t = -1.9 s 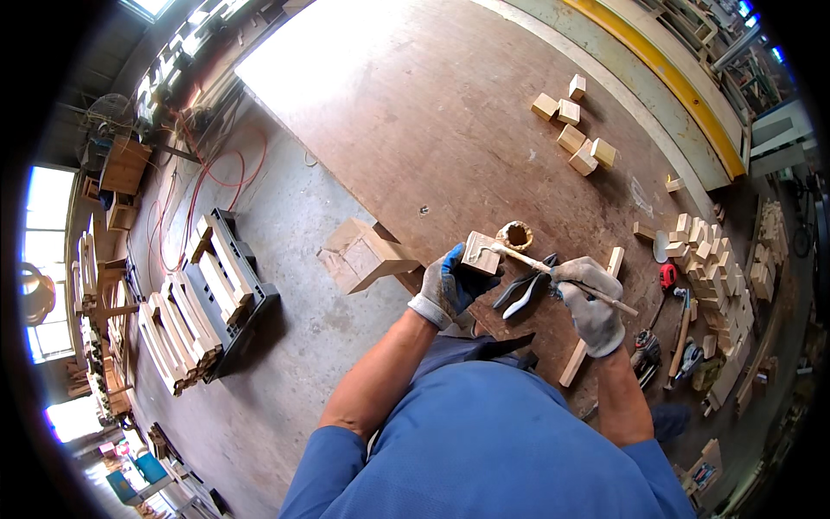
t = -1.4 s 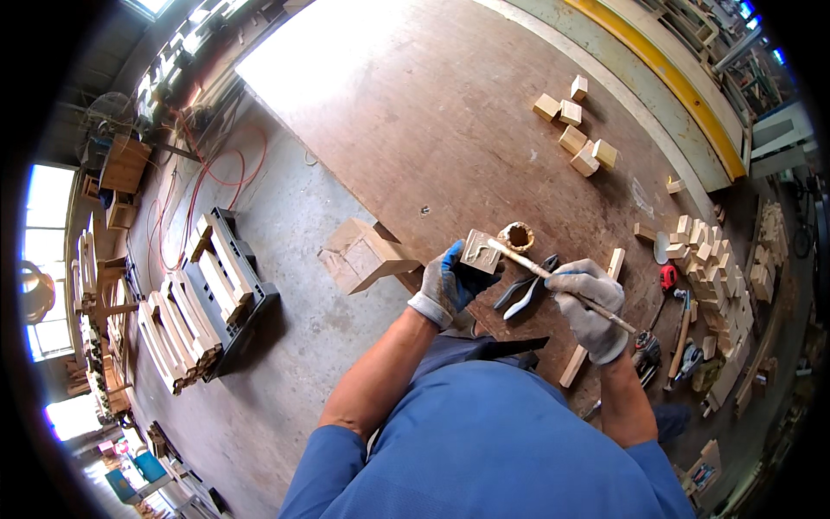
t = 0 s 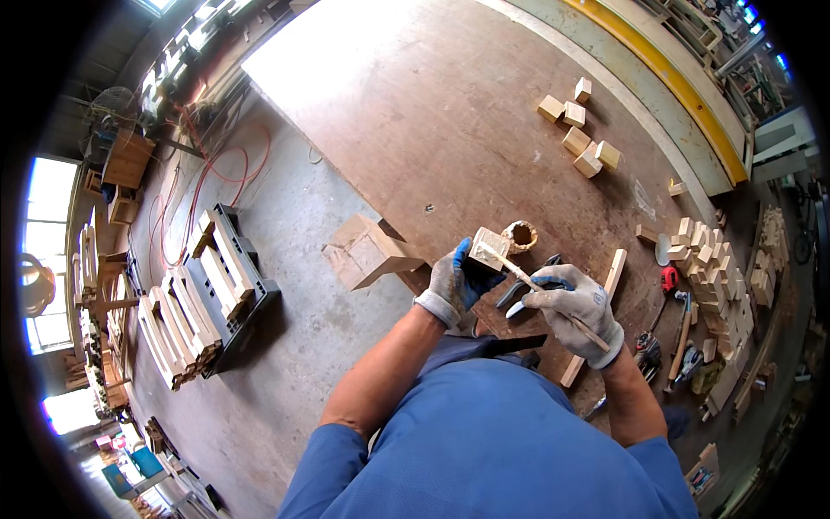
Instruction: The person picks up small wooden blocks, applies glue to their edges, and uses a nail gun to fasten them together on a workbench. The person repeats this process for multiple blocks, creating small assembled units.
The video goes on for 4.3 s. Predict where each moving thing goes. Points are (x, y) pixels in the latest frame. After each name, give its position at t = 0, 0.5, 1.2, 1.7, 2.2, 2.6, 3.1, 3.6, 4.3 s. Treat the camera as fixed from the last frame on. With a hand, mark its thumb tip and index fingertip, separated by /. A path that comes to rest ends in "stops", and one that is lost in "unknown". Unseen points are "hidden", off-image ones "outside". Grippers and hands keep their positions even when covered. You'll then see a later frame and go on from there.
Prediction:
small wooden block: (488, 250) (484, 250) (485, 250) (484, 249) (483, 249) (484, 249) (484, 248) (481, 250) (422, 298)
wooden glue stick: (545, 296) (554, 298) (560, 281) (571, 270) (562, 282) (550, 283) (564, 276) (546, 290) (559, 224)
right hand: (550, 301)/(532, 304) (558, 306)/(544, 306) (560, 286)/(552, 281) (573, 276)/(566, 266) (562, 285)/(556, 278) (549, 290)/(543, 281) (566, 281)/(558, 272) (549, 295)/(540, 292) (545, 225)/(542, 223)

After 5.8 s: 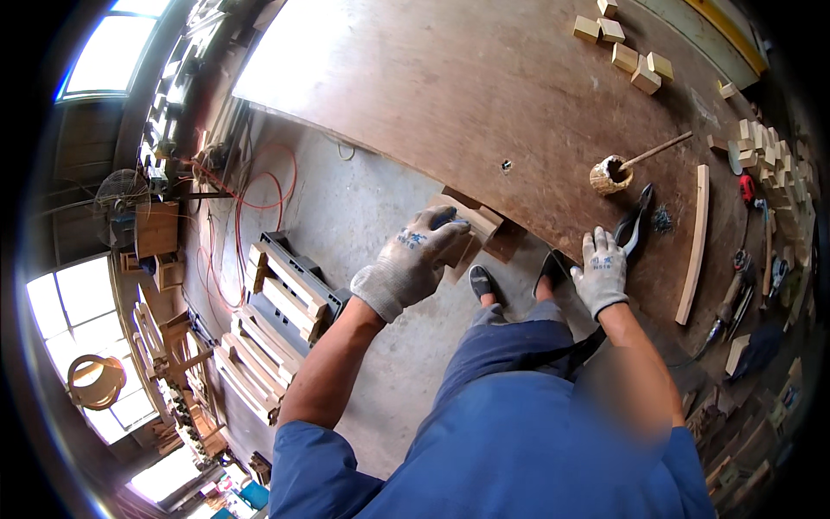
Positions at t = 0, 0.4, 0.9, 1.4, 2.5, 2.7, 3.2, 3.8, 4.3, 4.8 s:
gray and red nail gun: (737, 285) (737, 285) (737, 285) (737, 285) (737, 285) (737, 280) (740, 283) (629, 270) (549, 293) (540, 283)
right hand: (575, 271)/(589, 235) (575, 270)/(589, 234) (575, 270)/(589, 234) (575, 269)/(589, 234) (709, 293)/(726, 285) (719, 303)/(736, 300) (722, 297)/(729, 297) (617, 305)/(619, 295) (545, 324)/(548, 304) (535, 317)/(538, 299)

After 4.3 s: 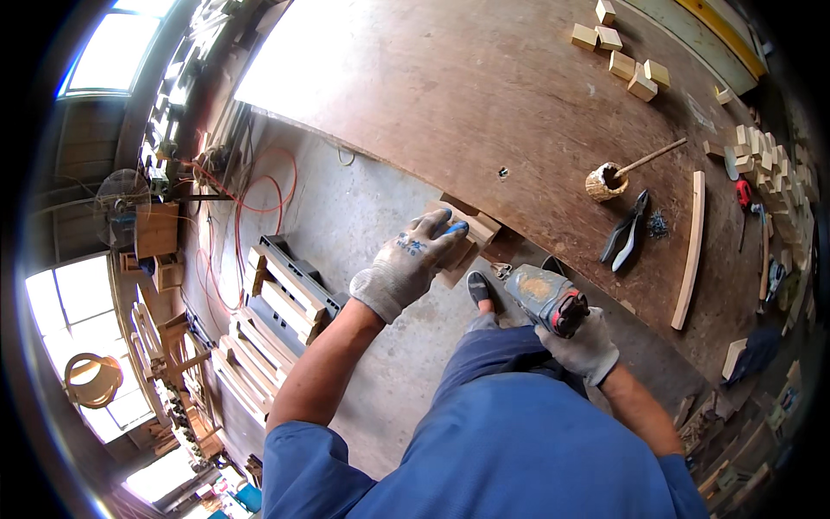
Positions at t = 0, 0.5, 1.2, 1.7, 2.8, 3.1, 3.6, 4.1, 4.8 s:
gray and red nail gun: (545, 298) (533, 290) (529, 290) (528, 291) (524, 288) (523, 287) (523, 287) (521, 286) (523, 297)
right hand: (541, 329)/(543, 310) (531, 322)/(533, 304) (530, 321)/(533, 303) (528, 321)/(533, 304) (523, 316)/(531, 308) (522, 318)/(527, 296) (524, 318)/(526, 295) (521, 314)/(527, 301) (527, 327)/(531, 305)

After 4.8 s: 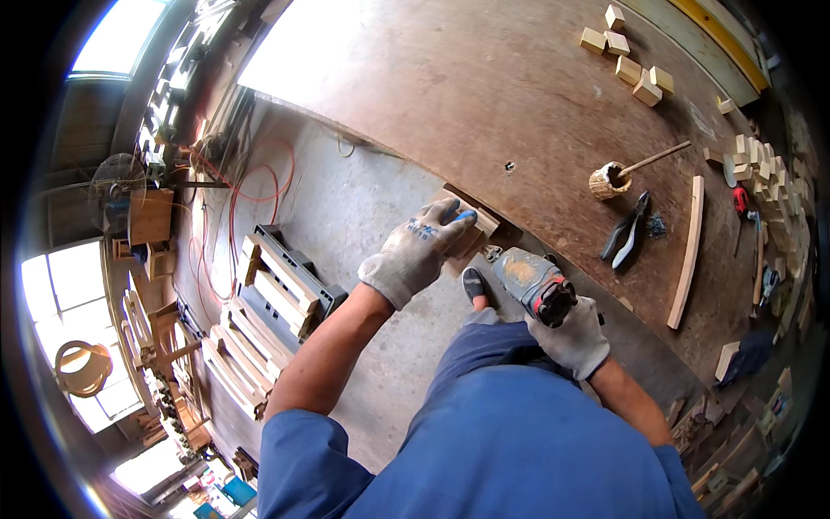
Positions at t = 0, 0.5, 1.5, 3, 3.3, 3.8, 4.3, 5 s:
small wooden block: (462, 237) (464, 237) (463, 237) (450, 237) (448, 240) (441, 232) (445, 233) (451, 230)
gray and red nail gun: (533, 285) (524, 289) (520, 288) (575, 292) (573, 289) (547, 288) (532, 282) (529, 277)
wooden frame assembly: (480, 228) (480, 228) (480, 228) (480, 228) (473, 236) (466, 240) stops
left hand: (454, 244)/(474, 217) (450, 244)/(473, 218) (449, 243)/(474, 216) (459, 283)/(439, 213) (443, 269)/(448, 212) (441, 259)/(431, 199) (439, 224)/(435, 202) (446, 225)/(443, 198)
right hand: (531, 319)/(535, 296) (522, 321)/(533, 301) (522, 322)/(528, 300) (567, 322)/(573, 313) (564, 320)/(567, 308) (540, 322)/(545, 306) (526, 316)/(531, 303) (521, 312)/(528, 301)

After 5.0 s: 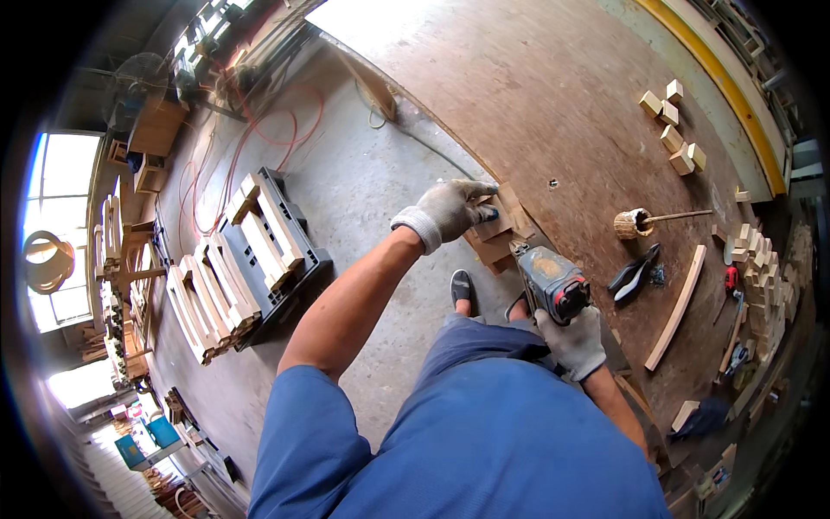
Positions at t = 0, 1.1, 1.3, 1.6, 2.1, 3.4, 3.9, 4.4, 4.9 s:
gray and red nail gun: (554, 283) (563, 250) (565, 255) (554, 282) (545, 277) (547, 280) (532, 285) (532, 282) (552, 295)
right hand: (539, 313)/(546, 305) (547, 284)/(553, 274) (549, 288)/(553, 281) (540, 311)/(546, 304) (532, 308)/(537, 301) (532, 308)/(539, 302) (522, 314)/(527, 305) (521, 313)/(527, 302) (536, 324)/(541, 313)

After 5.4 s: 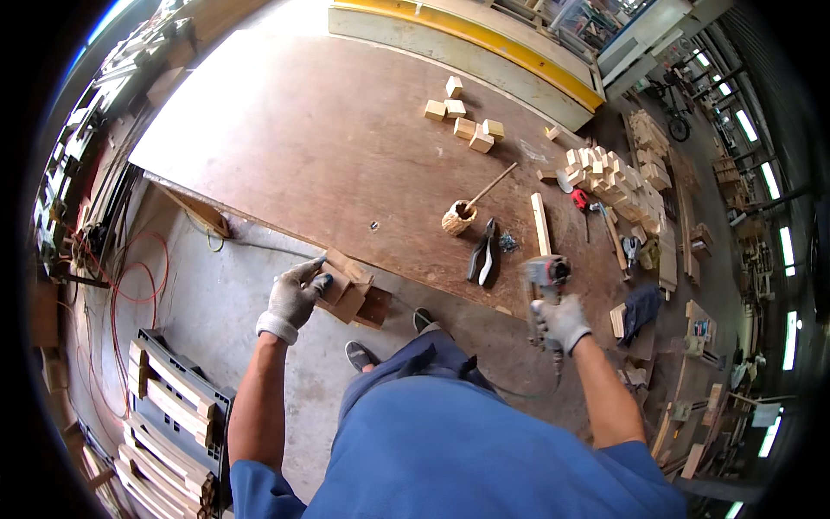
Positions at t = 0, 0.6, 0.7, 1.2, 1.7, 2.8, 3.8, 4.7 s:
gray and red nail gun: (546, 285) (582, 241) (570, 233) hidden hidden hidden hidden hidden
wooden frame assembly: (350, 292) (350, 292) (350, 292) (347, 301) (341, 303) (352, 324) (354, 333) (352, 337)
left hand: (324, 279)/(321, 259) (313, 280)/(290, 276) (312, 280)/(293, 277) (327, 255)/(314, 261) (336, 250)/(317, 250) (343, 268)/(324, 273) (340, 283)/(320, 286) (340, 294)/(321, 298)
right hand: (534, 305)/(536, 304) (575, 257)/(583, 249) (566, 253)/(573, 245) (467, 244)/(456, 220) (378, 264)/(328, 228) (365, 285)/(338, 274) (364, 298)/(320, 276) (355, 306)/(308, 270)

